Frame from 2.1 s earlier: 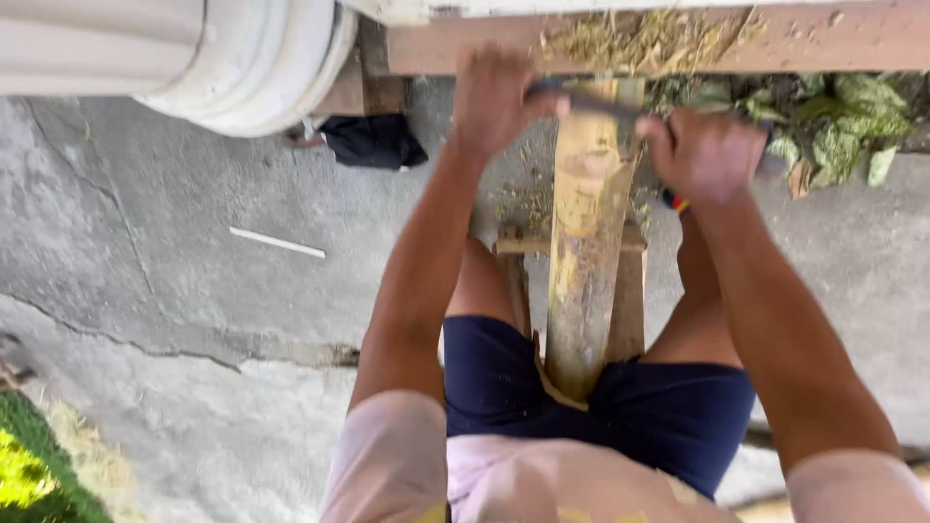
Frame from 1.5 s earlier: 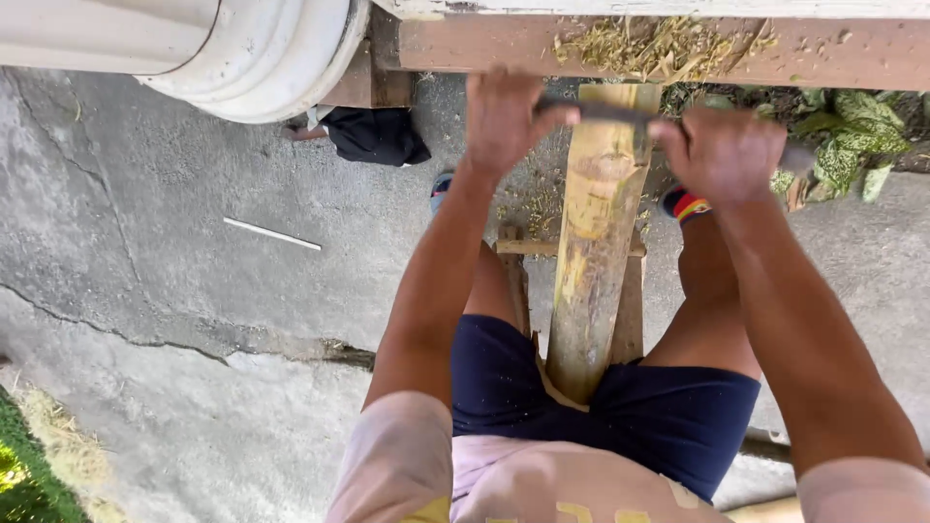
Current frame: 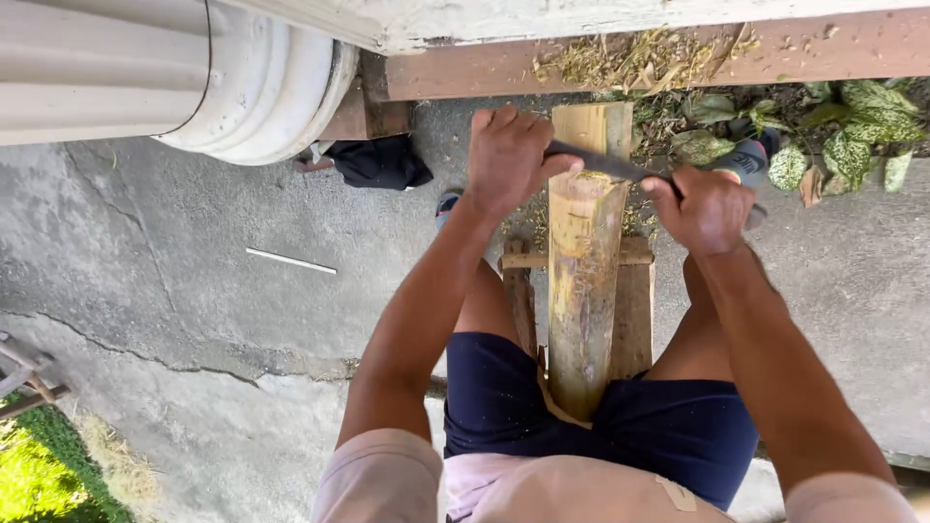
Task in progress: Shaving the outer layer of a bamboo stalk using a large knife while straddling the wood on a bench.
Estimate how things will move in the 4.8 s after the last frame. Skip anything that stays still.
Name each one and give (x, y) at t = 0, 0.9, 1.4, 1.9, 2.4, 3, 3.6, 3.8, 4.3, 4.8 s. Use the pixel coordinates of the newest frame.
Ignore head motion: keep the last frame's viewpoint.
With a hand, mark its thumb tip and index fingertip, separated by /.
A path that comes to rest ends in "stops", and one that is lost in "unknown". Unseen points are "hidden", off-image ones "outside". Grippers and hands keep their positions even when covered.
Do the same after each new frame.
large machete knife: (610, 166) (615, 162) (596, 191) (589, 157) (601, 173) (623, 133) (636, 126) (564, 216) (555, 231) (570, 216)
left hand: (577, 172)/(541, 150) (580, 157)/(569, 128) (643, 336)/(622, 325) (640, 337)/(613, 329) stops
right hand: (643, 180)/(681, 202) (649, 187)/(676, 201) (622, 234)/(650, 244) (630, 213)/(652, 221) (634, 221)/(652, 231) (647, 213)/(657, 233) (661, 208)/(673, 210) (605, 243)/(648, 249) (589, 257)/(626, 257) (596, 244)/(627, 241)

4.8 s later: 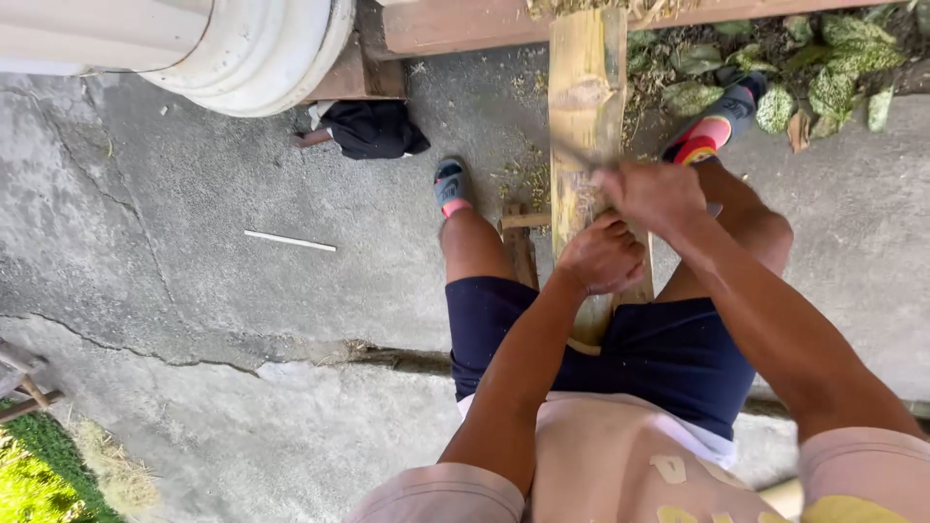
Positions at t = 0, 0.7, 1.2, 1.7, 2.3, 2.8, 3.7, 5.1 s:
large machete knife: (570, 154) (629, 55) (619, 60) (563, 164) (561, 158) (572, 87) (575, 47) (599, 98)
right hand: (598, 177)/(627, 177) (652, 126)/(663, 150) (649, 125)/(663, 130) (613, 178)/(649, 177) (615, 172)/(654, 171) (619, 134)/(646, 158) (625, 114)/(653, 147) (637, 137)/(653, 158)

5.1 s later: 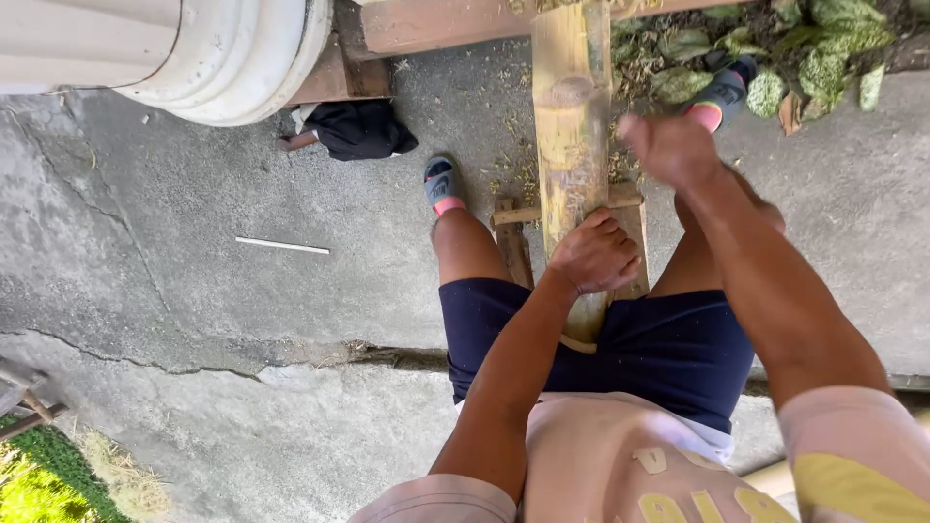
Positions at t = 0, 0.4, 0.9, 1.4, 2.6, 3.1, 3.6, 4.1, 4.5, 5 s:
large machete knife: (584, 87) (589, 41) (564, 131) (583, 37) (539, 152) (546, 143) (561, 163) (556, 139) (555, 120) (555, 128)
left hand: (637, 264)/(612, 264) (640, 264)/(612, 266) (647, 265)/(618, 264) (651, 262)/(622, 264) (641, 260)/(615, 259) (644, 260)/(623, 259) (480, 160)/(466, 142) (476, 136)/(468, 123) (474, 119)/(467, 109) (474, 115)/(467, 107)
right hand: (623, 126)/(642, 146) (630, 103)/(650, 126) (613, 147)/(654, 163) (629, 99)/(662, 113) (597, 148)/(624, 153) (595, 175)/(629, 173) (625, 167)/(646, 167) (629, 146)/(637, 144) (630, 130)/(642, 129) (616, 139)/(635, 144)

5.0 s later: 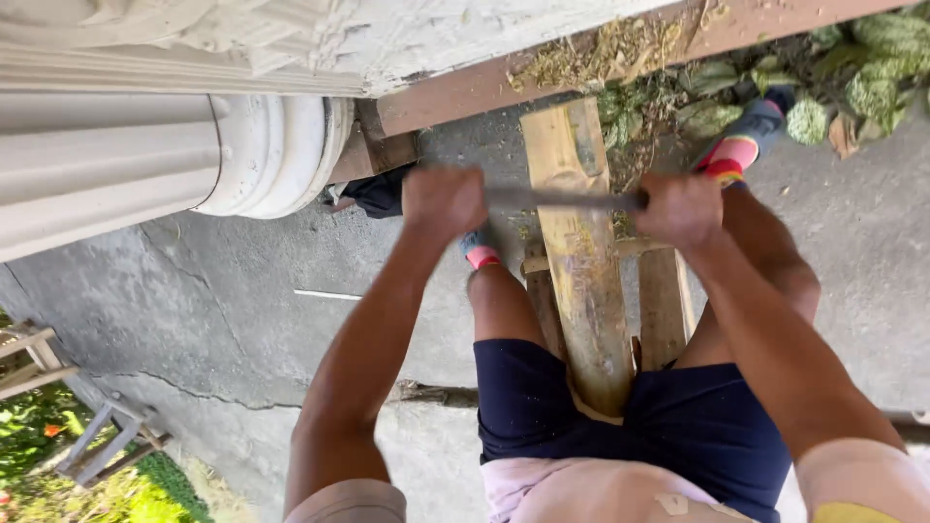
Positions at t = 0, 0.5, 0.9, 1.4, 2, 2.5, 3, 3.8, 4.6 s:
large machete knife: (559, 199) (559, 231) (561, 224) (559, 224) (561, 181) (561, 143) (560, 118) (565, 98) (562, 115)
left hand: (473, 201)/(467, 191) (476, 226)/(465, 218) (473, 213)/(469, 209) (472, 221)/(468, 210) (481, 182)/(475, 176) (482, 168)/(480, 167) (467, 114)/(460, 116) (513, 108)/(475, 87) (527, 126)/(479, 129)
right hand: (630, 199)/(651, 203) (623, 228)/(639, 228) (626, 226)/(634, 226) (626, 227)/(631, 221) (624, 188)/(640, 186) (634, 160)/(648, 160) (631, 135)/(643, 130) (608, 122)/(629, 116) (600, 115)/(632, 135)

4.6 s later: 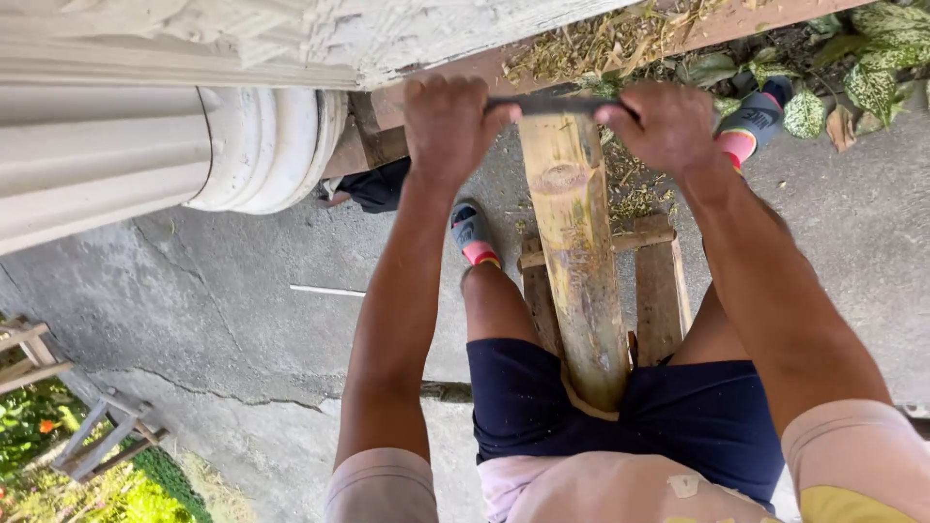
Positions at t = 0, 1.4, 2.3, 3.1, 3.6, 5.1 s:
large machete knife: (564, 106) (567, 112) (569, 98) (594, 197) (581, 148) (588, 156)
left hand: (528, 116)/(479, 119) (540, 116)/(496, 115) (530, 111)/(486, 110) (561, 203)/(528, 198) (556, 188)/(535, 163) (554, 163)/(512, 160)
right hand: (602, 107)/(635, 129) (609, 120)/(641, 139) (608, 104)/(651, 120) (633, 210)/(662, 212) (635, 187)/(661, 187) (627, 168)/(665, 181)

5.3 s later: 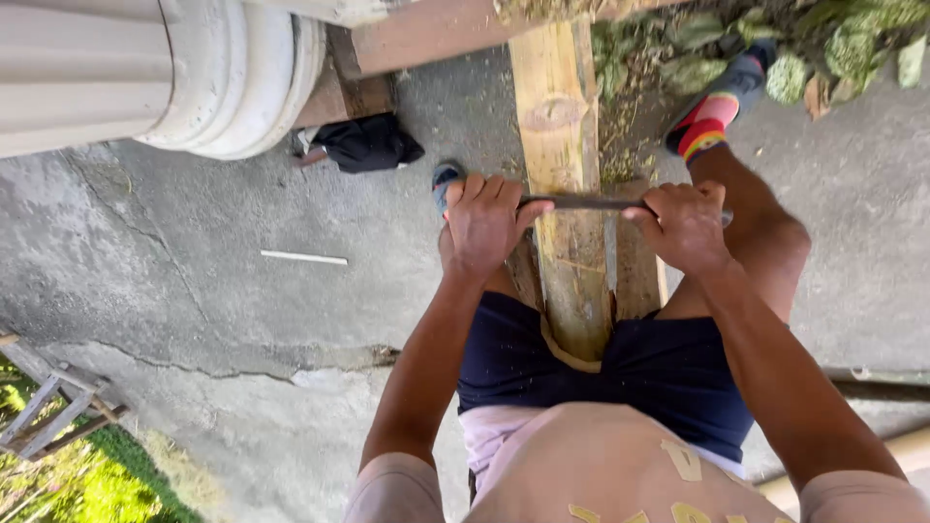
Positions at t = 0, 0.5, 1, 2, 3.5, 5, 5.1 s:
large machete knife: (584, 202) (581, 212) (584, 186) (590, 166) (589, 134) (605, 203) (604, 217)
left hand: (553, 210)/(512, 207) (544, 219)/(511, 210) (546, 194)/(509, 191) (550, 176)/(510, 177) (557, 142)/(515, 139) (559, 216)/(519, 209) (559, 217)/(524, 215)
right hand: (625, 206)/(651, 211) (623, 211)/(655, 218) (627, 192)/(670, 200) (639, 177)/(677, 185) (626, 144)/(655, 152) (651, 209)/(685, 214) (655, 224)/(684, 227)

